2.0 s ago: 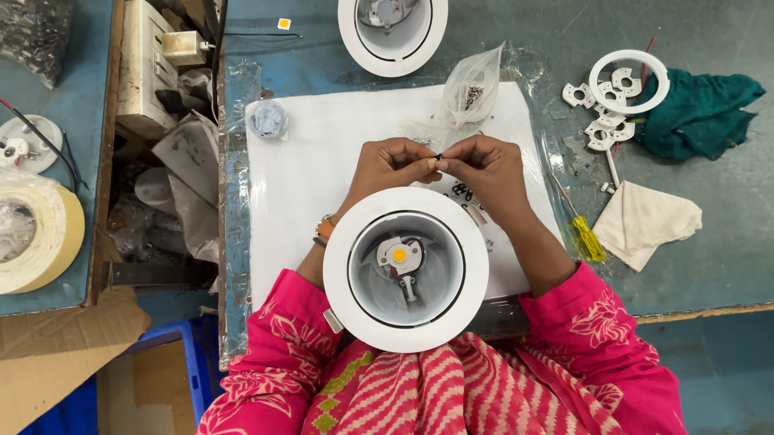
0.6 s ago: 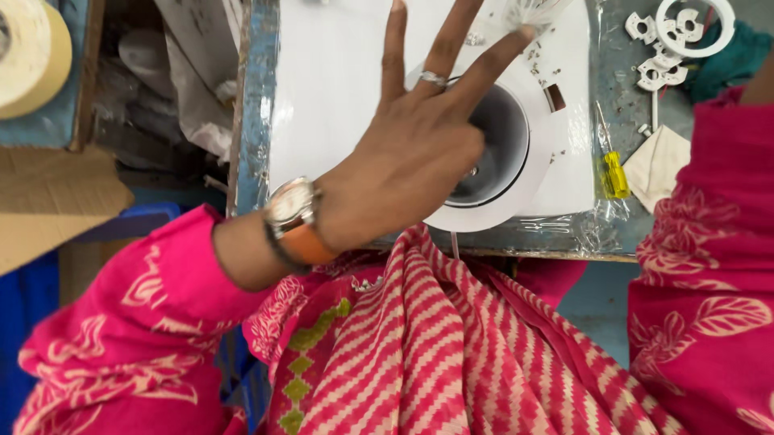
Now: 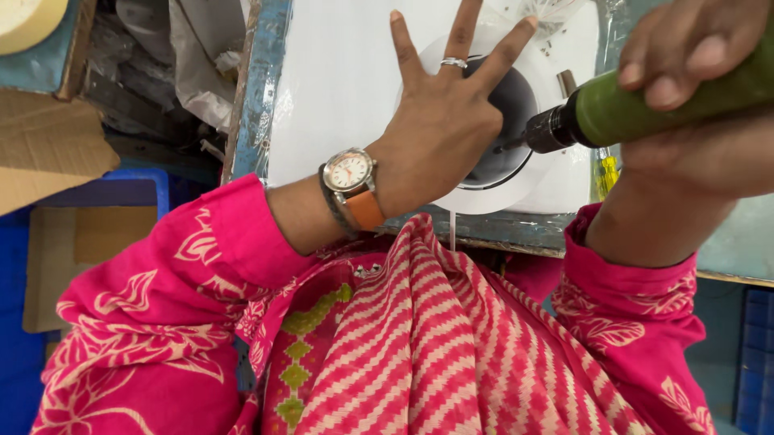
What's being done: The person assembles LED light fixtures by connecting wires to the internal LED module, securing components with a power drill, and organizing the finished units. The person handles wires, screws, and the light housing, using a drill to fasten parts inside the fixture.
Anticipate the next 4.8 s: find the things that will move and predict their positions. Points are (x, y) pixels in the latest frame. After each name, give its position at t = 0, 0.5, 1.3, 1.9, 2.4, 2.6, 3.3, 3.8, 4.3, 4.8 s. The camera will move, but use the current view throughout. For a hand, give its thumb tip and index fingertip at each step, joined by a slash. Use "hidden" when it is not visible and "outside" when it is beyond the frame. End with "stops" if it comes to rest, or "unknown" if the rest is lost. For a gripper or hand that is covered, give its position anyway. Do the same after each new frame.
white finned LED downlight: (486, 127) (489, 123) (488, 124) (483, 125) (482, 129) (474, 129) (473, 129) (469, 124) (459, 120) (459, 121)
green electric screwdriver: (647, 103) (653, 93) (645, 94) (638, 117) (645, 110) (640, 111) (636, 116) (632, 110) (632, 115) (644, 120)
left hand: (462, 131)/(458, 141) (473, 132)/(462, 141) (475, 132)/(465, 139) (470, 134)/(461, 142) (455, 229)/(416, 185) (450, 238)/(419, 198) (451, 239)/(421, 200) (422, 186)/(418, 184) (427, 189)/(421, 176) (429, 188)/(422, 178)
right hand: outside/(703, 16) outside/(681, 27) outside/(669, 31) outside/(644, 51) outside/(710, 27) outside/(682, 42) outside/(678, 41) (762, 202)/(603, 61) (697, 217)/(528, 86) (701, 202)/(530, 104)

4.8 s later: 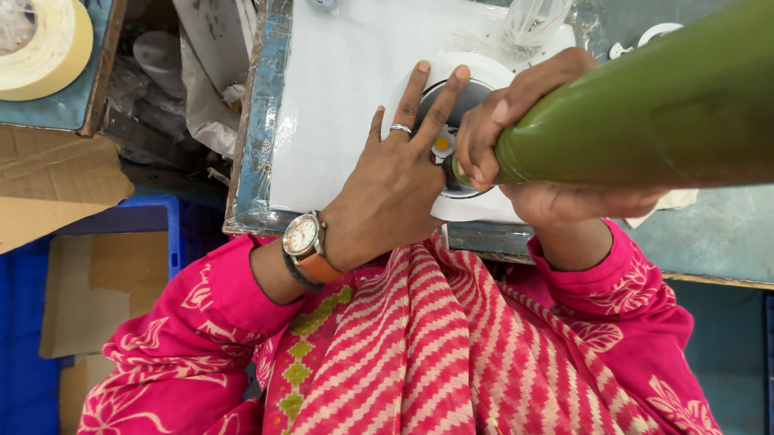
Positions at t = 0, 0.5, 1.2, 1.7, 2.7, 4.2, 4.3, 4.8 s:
white finned LED downlight: (457, 135) (470, 132) (485, 136) (491, 148) (490, 151) outside outside outside
green electric screwdriver: (629, 121) (638, 110) (652, 164) (658, 181) hidden outside stops
left hand: (430, 200)/(424, 191) (434, 190)/(431, 190) (458, 218)/(441, 188) (461, 229)/(444, 207) (435, 204)/(435, 131) (328, 158)/(320, 133) (322, 162)/(313, 135) (326, 169)/(309, 147)
right hand: (689, 194)/(521, 113) outside/(615, 65) (709, 185)/(609, 164) (743, 175)/(631, 163) (535, 166)/(525, 130) outside outside outside

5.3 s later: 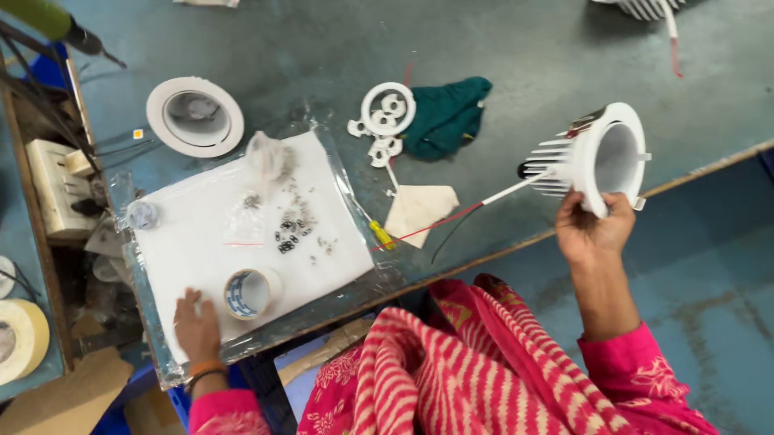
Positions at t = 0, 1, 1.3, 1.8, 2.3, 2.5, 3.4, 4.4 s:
white finned LED downlight: (593, 160) (735, 216) outside outside (770, 11) (734, 20) outside outside
left hand: (206, 301)/(192, 292) (681, 293)/(658, 266) outside/(773, 161) (773, 74)/(755, 73) (647, 73)/(593, 53) (672, 28)/outside outside outside
right hand: (602, 190)/(588, 177) (765, 246)/(736, 235) outside outside outside (762, 35)/(764, 24) outside outside

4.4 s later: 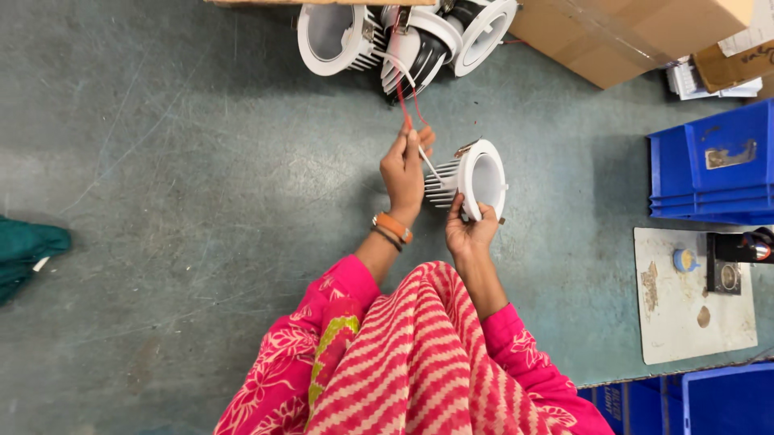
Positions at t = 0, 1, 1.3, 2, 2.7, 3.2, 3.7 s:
white finned LED downlight: (472, 181) (500, 147) (499, 153) (501, 155) (501, 155) (499, 155) (491, 157)
left hand: (416, 134)/(417, 120) (425, 93)/(421, 97) (420, 99)/(415, 101) (401, 102)/(399, 106) (426, 129)/(429, 117) (416, 134)/(415, 134) (411, 133)/(405, 133)
right hand: (479, 201)/(474, 191) (457, 163)/(455, 154) (431, 116)/(420, 119) (435, 120)/(427, 119) (430, 123)/(421, 125) (463, 142)/(459, 132) (453, 274)/(454, 263)

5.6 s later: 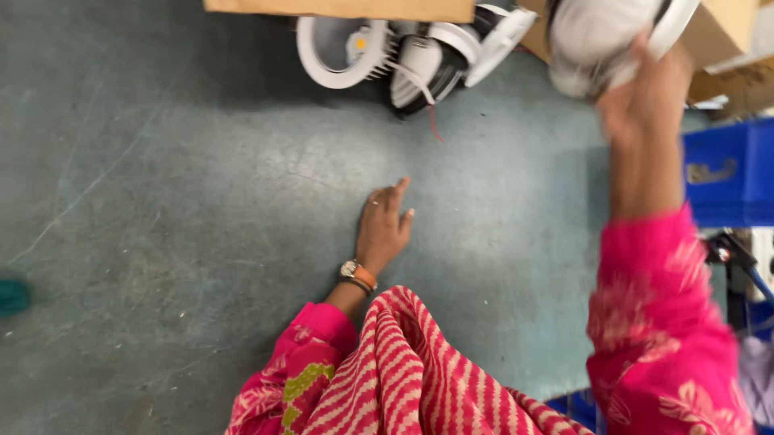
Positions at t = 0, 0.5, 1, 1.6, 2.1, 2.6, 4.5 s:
white finned LED downlight: (611, 39) hidden hidden outside stops
left hand: (410, 213)/(404, 181) (417, 221)/(417, 215) (417, 226)/(416, 222) (407, 212)/(401, 213) (360, 217)/(352, 202) (280, 300)/(238, 285) (261, 291)/(214, 292)

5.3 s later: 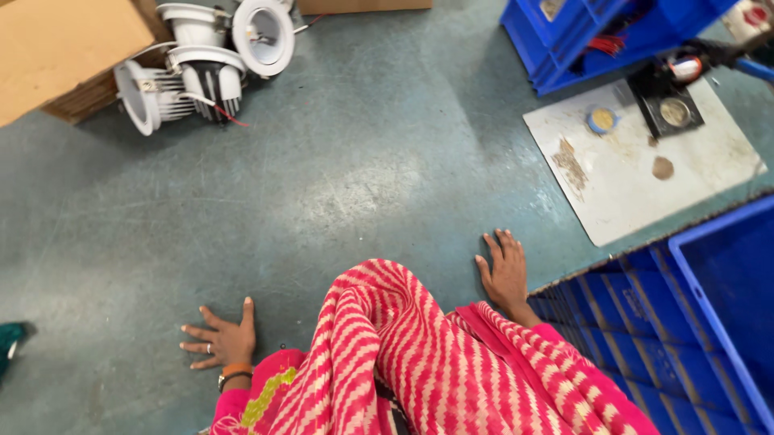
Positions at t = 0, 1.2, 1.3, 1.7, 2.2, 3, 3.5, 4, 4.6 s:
white finned LED downlight: outside outside outside outside (274, 8) (367, 203) (341, 211) stops
white finned LED downlight: (193, 24) (193, 24) (193, 24) (193, 24) (223, 36) (277, 214) (260, 227) stops
black and white LED downlight: (208, 80) (208, 80) (208, 80) (208, 80) (244, 97) (282, 279) (261, 296) stops
black and white LED downlight: (262, 34) (262, 34) (262, 34) (282, 44) (282, 62) (351, 246) hidden hidden (316, 263)
small open cardboard box of parts: hidden hidden hidden outside outside outside outside outside (442, 132)
left hand: (251, 300)/(198, 307) (289, 283)/(256, 270) (292, 273)/(265, 254) (233, 99)/(228, 82) (235, 36)/(216, 12) (289, 244)/(277, 202) (202, 295)/(160, 294) (240, 296)/(200, 295) (212, 312)/(170, 301)
right hand: (479, 258)/(488, 236) (256, 63)/(268, 64) (258, 51)/(273, 30) (292, 42)/outside (289, 39)/(286, 20) (380, 253)/(376, 226) (307, 79)/(290, 79) outside (434, 217)/(432, 189)

